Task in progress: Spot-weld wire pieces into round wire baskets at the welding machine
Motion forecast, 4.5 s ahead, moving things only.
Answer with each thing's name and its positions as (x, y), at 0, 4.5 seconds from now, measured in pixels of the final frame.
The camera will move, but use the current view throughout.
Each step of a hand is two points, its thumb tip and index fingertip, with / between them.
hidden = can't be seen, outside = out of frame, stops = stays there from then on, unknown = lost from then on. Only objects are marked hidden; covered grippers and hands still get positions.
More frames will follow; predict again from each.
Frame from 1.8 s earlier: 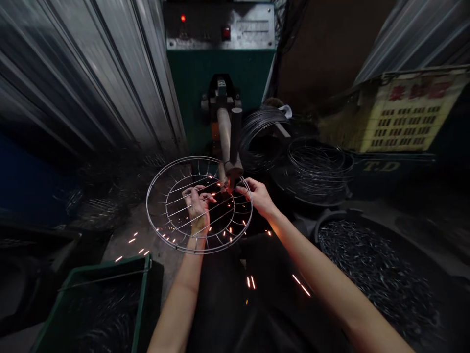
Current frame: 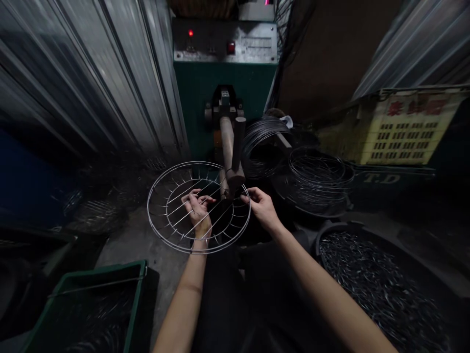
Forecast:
right hand: (242, 196)/(244, 195) (368, 269)/(367, 270)

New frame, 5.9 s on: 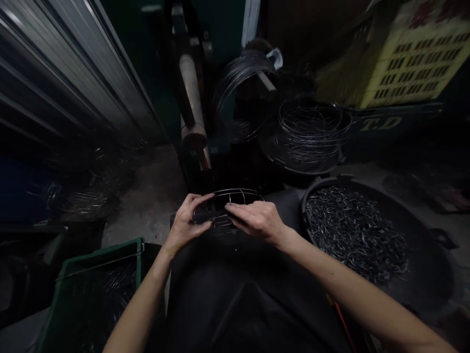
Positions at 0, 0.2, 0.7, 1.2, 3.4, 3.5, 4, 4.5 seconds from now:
round wire basket with partial spokes: (228, 209) (224, 203) (214, 195) (207, 189) (227, 200) (228, 199) (216, 201) (210, 193)
short wire piece: (230, 200) (224, 193) (214, 187) (207, 180) hidden hidden hidden hidden
short wire piece: hidden hidden hidden hidden hidden (309, 201) (218, 191) (210, 184)
left hand: (210, 217)/(212, 196) (204, 213)/(206, 191) (196, 207)/(196, 186) (193, 199)/(191, 179) (213, 207)/(204, 188) (213, 206)/(208, 187) (204, 209)/(198, 189) (200, 203)/(193, 186)
right hand: (232, 217)/(223, 209) (230, 208)/(220, 205) (220, 200)/(213, 199) (214, 194)/(206, 191) (332, 205)/(334, 208) (315, 207)/(312, 202) (225, 206)/(217, 200) (220, 197)/(211, 194)

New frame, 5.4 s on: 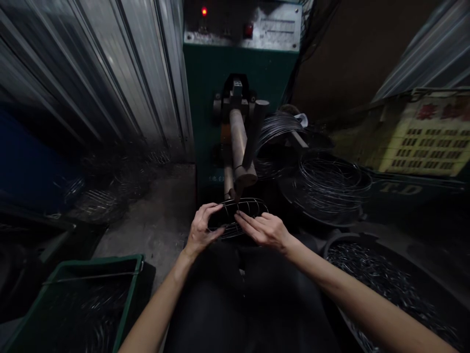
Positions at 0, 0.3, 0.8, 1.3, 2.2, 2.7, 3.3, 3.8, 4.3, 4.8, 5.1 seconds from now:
round wire basket with partial spokes: (236, 217) (237, 217) (236, 215) (234, 214) (255, 257) (257, 257) (245, 238) (243, 224) (238, 214) (232, 214) (241, 229)
short wire piece: hidden hidden hidden hidden hidden (301, 268) (246, 223) (242, 215) (238, 205) hidden hidden
left hand: (225, 224)/(222, 207) (225, 223)/(223, 205) (225, 222)/(223, 204) (218, 221)/(210, 198) (240, 256)/(239, 233) (243, 254)/(243, 233) (234, 240)/(233, 219) (229, 231)/(228, 213) (226, 221)/(224, 204) (217, 221)/(210, 199) (222, 236)/(216, 214)
right hand: (247, 223)/(237, 217) (248, 222)/(236, 218) (247, 220)/(236, 215) (258, 228)/(245, 220) (346, 309)/(348, 317) (316, 277)/(305, 270) (254, 239)/(244, 234) (250, 231)/(240, 226) (245, 221)/(233, 215) (277, 236)/(268, 224) (340, 298)/(347, 304)

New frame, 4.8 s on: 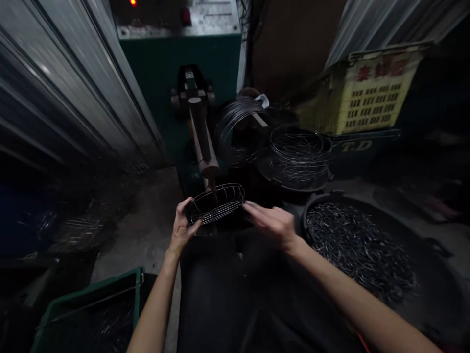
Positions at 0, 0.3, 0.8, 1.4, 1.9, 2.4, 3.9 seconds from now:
round wire basket with partial spokes: (214, 204) (225, 216) (233, 218) (235, 221) (226, 221) (220, 211) (240, 237)
short wire piece: hidden hidden hidden (244, 222) (222, 209) (219, 202) hidden
left hand: (202, 214)/(189, 196) (210, 226)/(198, 208) (214, 228)/(203, 206) (222, 227)/(224, 207) (211, 229)/(209, 209) (208, 221)/(206, 204) (227, 244)/(217, 221)
right hand: (256, 214)/(246, 205) (322, 251)/(328, 255) (342, 253)/(344, 257) (251, 230)/(245, 226) (232, 220)/(223, 218) (229, 213)/(220, 212) (336, 269)/(330, 256)

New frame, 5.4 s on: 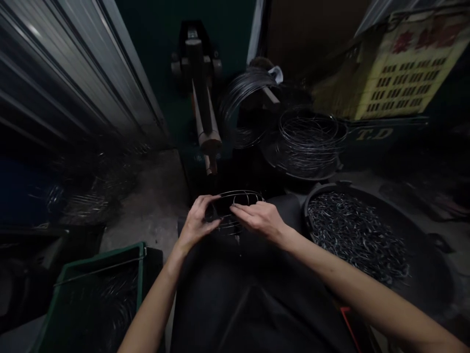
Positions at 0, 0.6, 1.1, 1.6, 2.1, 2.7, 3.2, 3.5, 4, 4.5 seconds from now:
round wire basket with partial spokes: (233, 211) (225, 204) (221, 194) (218, 186) (213, 187) (228, 200) (230, 200) (233, 201) (228, 205) (223, 197)
short wire piece: (234, 201) (222, 193) (218, 184) (215, 178) hidden hidden hidden hidden hidden hidden
short wire piece: hidden hidden hidden hidden hidden hidden (288, 231) (263, 206) (226, 194) (220, 187)
left hand: (220, 217)/(220, 198) (209, 213)/(207, 194) (207, 204)/(203, 186) (204, 197)/(201, 180) (199, 198)/(187, 176) (209, 210)/(204, 190) (214, 209)/(210, 188) (219, 210)/(222, 189) (213, 213)/(216, 191) (208, 206)/(208, 186)
right hand: (240, 213)/(231, 209) (229, 206)/(221, 202) (226, 198)/(217, 195) (223, 191)/(215, 188) (245, 199)/(236, 189) (324, 249)/(326, 254) (301, 239)/(292, 235) (267, 217)/(262, 208) (236, 207)/(225, 204) (229, 200)/(220, 198)

